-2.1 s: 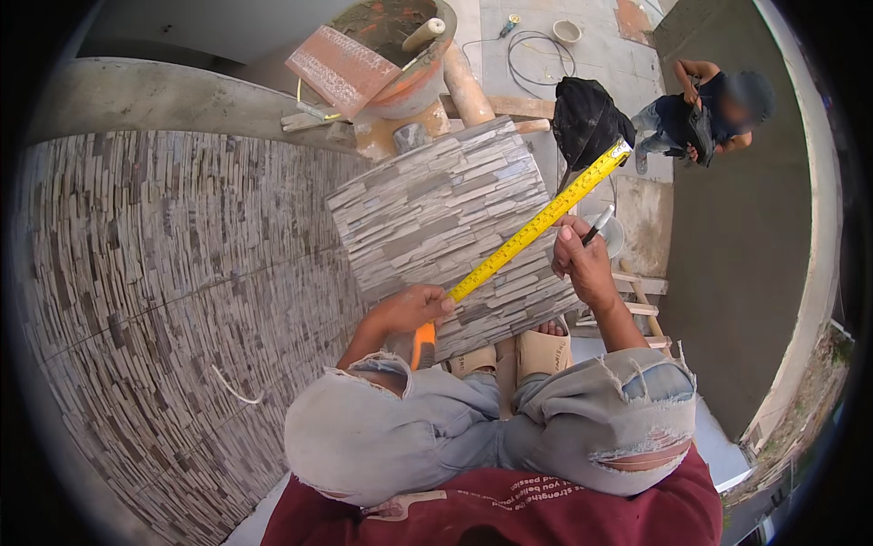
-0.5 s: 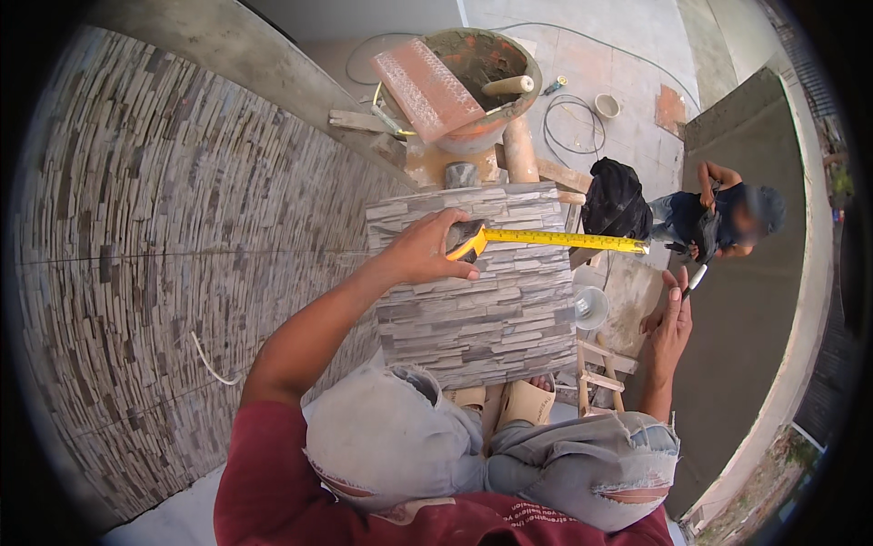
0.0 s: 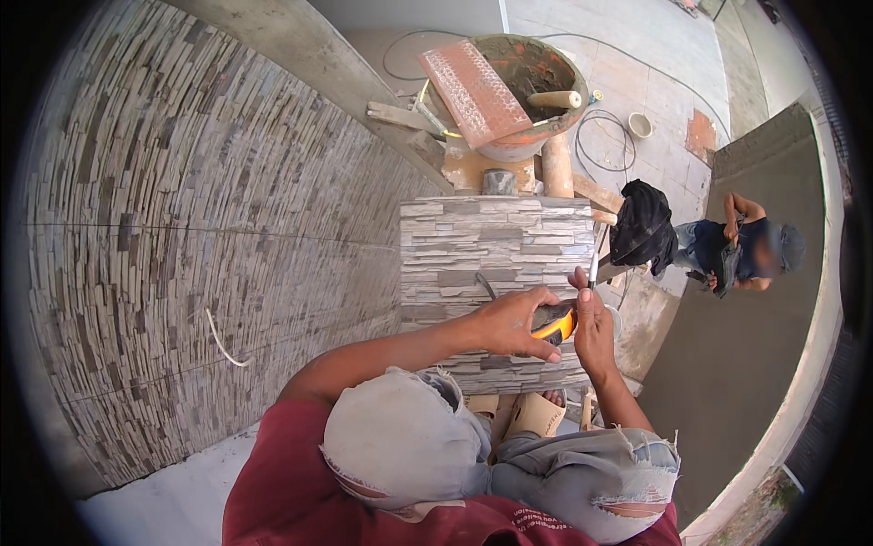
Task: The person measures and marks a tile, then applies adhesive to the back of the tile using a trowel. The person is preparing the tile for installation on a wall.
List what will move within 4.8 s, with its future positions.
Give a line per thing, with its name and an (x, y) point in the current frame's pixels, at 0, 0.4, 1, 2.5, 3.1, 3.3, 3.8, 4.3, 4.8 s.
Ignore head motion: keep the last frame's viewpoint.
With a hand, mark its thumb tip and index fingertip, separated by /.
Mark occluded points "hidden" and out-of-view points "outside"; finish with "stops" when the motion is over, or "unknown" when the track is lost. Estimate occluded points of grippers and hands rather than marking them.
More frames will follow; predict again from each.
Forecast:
orange tape measure: (552, 324) (468, 176) (473, 166) stops
black marker with white cap: (592, 276) (625, 318) (600, 336) (604, 364) (596, 363) (598, 367) (632, 353) (624, 362) (598, 357)
small white tile piece with terracotta back: (473, 93) (473, 93) (473, 93) (517, 342) (524, 357) (534, 353) (541, 335) (551, 338) (533, 334)
left hand: (552, 362)/(547, 304) (479, 205)/(464, 158) (481, 183)/(457, 149) (443, 326)/(443, 330) (447, 344)/(444, 344) (461, 332)/(461, 327) (470, 295)/(471, 299) (482, 313)/(493, 302) (501, 300)/(518, 275)
right hand: (587, 288)/(579, 272) (615, 325)/(608, 319) (591, 342)/(587, 340) (589, 367)/(581, 366) (577, 371)/(572, 368) (579, 376)/(575, 373) (613, 359)/(604, 356) (606, 363)/(601, 359) (578, 365)/(573, 354)

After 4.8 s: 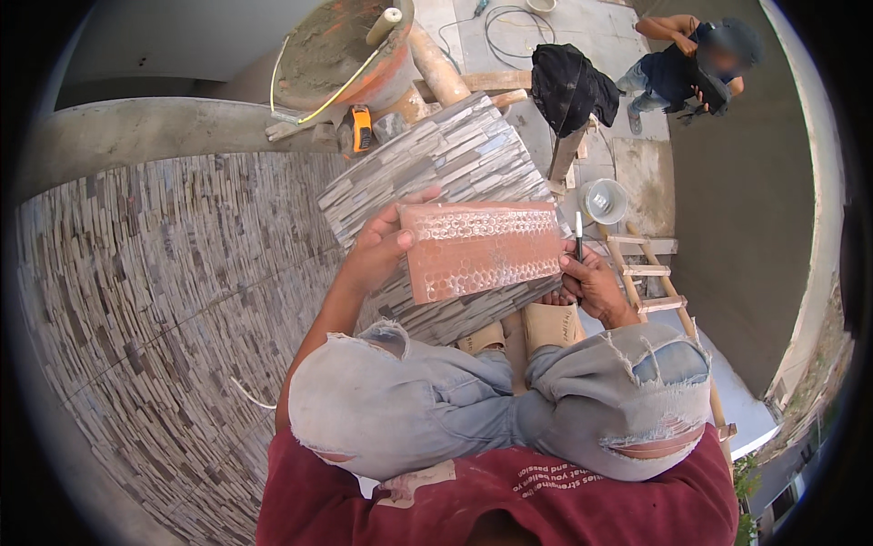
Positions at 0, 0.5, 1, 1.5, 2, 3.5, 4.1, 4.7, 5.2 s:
black marker with white cap: (578, 238) (509, 266) (597, 234) (598, 258) (600, 262) (594, 261) (591, 261) (611, 237) (602, 234)
small white tile piece with terracotta back: (482, 250) (432, 220) (423, 207) (476, 259) stops
left hand: (409, 237)/(431, 202) (475, 266)/(419, 153) (466, 228)/(447, 143) (506, 286)/(502, 224) (509, 288)/(507, 227) stops
right hand: (560, 256)/(551, 247) (500, 288)/(493, 283) (578, 245)/(572, 249) (578, 267)/(577, 275) (577, 271)/(577, 277) (572, 268)/(571, 274) (570, 269)/(569, 271) (602, 232)/(589, 238) (592, 225)/(585, 219)

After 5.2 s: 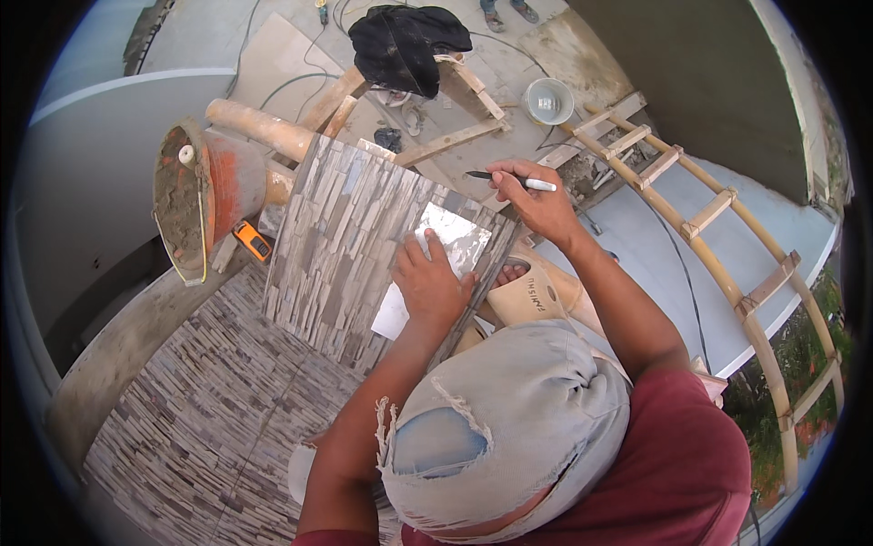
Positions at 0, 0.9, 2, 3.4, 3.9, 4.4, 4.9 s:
black marker with white cap: (514, 180) (476, 203) (527, 229) (520, 185) (536, 208) (537, 202) (531, 195)
small white tile piece with terracotta back: (431, 272) (430, 272) (431, 271) (365, 246) (363, 240) (365, 236) (371, 228)
left hand: (470, 276)/(426, 232) (470, 276)/(427, 233) (469, 276)/(427, 231) (388, 280)/(408, 220) (372, 266)/(386, 204) (375, 263)/(382, 196) (394, 256)/(360, 194)
right hand: (495, 181)/(488, 177) (465, 210)/(465, 202) (518, 235)/(516, 227) (503, 196)/(506, 195) (518, 219)/(524, 225) (517, 213)/(525, 218) (513, 206)/(523, 212)

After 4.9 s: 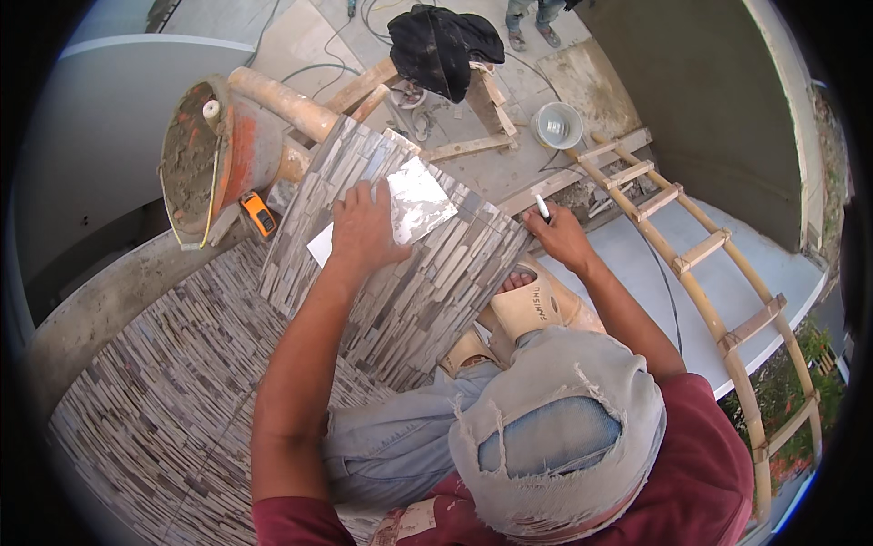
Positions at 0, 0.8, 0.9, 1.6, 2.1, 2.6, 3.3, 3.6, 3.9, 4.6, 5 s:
black marker with white cap: (543, 209) (534, 205) (534, 207) (540, 204) (541, 203) (552, 184) (499, 199) (502, 187) (550, 162) (567, 198) (568, 200)
small white tile piece with terracotta back: (383, 218) (397, 217) (400, 216) (399, 221) (400, 219) (400, 218) (399, 220) (400, 220) (400, 218) (440, 240) (444, 246)
left hand: (402, 250)/(378, 183) (425, 235)/(380, 180) (425, 234)/(381, 182) (434, 237)/(387, 188) (433, 237)/(386, 187) (433, 236)/(386, 187) (434, 237)/(386, 187) (434, 237)/(386, 187) (431, 236)/(386, 188) (472, 260)/(427, 207) (475, 264)/(432, 214)
right hand: (525, 217)/(532, 224) (516, 216)/(519, 222) (515, 217)/(519, 223) (520, 215)/(523, 221) (521, 213)/(526, 223) (530, 184)/(530, 198) (482, 200)/(483, 199) (489, 186)/(488, 188) (535, 156)/(533, 161) (554, 190)/(551, 193) (556, 193)/(553, 197)

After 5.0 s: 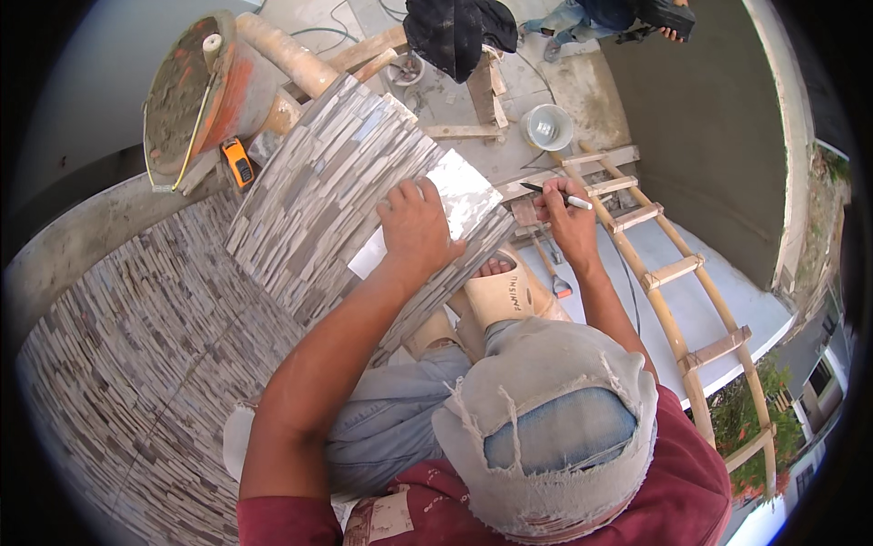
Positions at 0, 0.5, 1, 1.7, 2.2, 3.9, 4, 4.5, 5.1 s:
black marker with white cap: (558, 195) (565, 202) (541, 222) (552, 218) (559, 226) (576, 206) (575, 206) (562, 194) (560, 197)
small white tile piece with terracotta back: (426, 221) (386, 201) (385, 203) (382, 201) (351, 190) (341, 197) stops
left hand: (454, 244)/(418, 187) (413, 213)/(366, 164) (415, 217)/(365, 164) (406, 211)/(360, 161) (374, 197)/(324, 153) (367, 204)/(313, 160) stops
right hand: (547, 186)/(543, 189) (557, 189)/(548, 192) (519, 212)/(513, 210) (533, 204)/(525, 200) (534, 209)/(529, 209) (549, 203)/(541, 216) (548, 203)/(540, 216) (538, 201)/(532, 207) (536, 204)/(532, 208)

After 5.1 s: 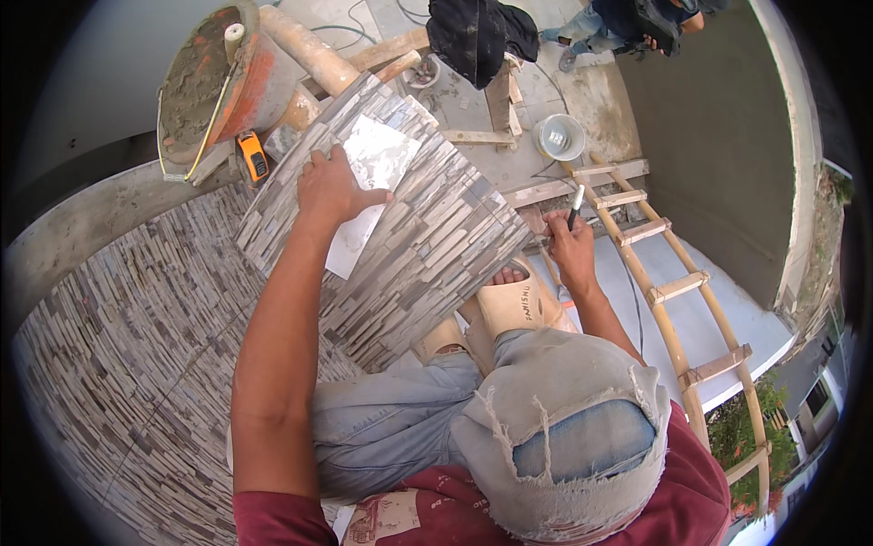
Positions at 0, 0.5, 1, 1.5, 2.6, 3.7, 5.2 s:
black marker with white cap: (574, 209) (581, 207) (579, 208) (581, 218) (582, 222) (556, 237) (580, 216)
small white tile piece with terracotta back: (360, 194) (364, 191) (359, 194) (361, 195) (440, 235) (438, 235) (389, 207)
left hand: (385, 200)/(333, 154) (387, 197)/(335, 155) (385, 198)/(332, 153) (391, 204)/(334, 154) (469, 254)/(424, 194) (457, 267)/(425, 191) (399, 236)/(365, 157)
right hand: (551, 214)/(546, 219) (556, 214)/(548, 219) (557, 210)/(545, 220) (576, 198)/(550, 206) (571, 203)/(548, 213) (534, 228)/(530, 227) (558, 217)/(549, 224)

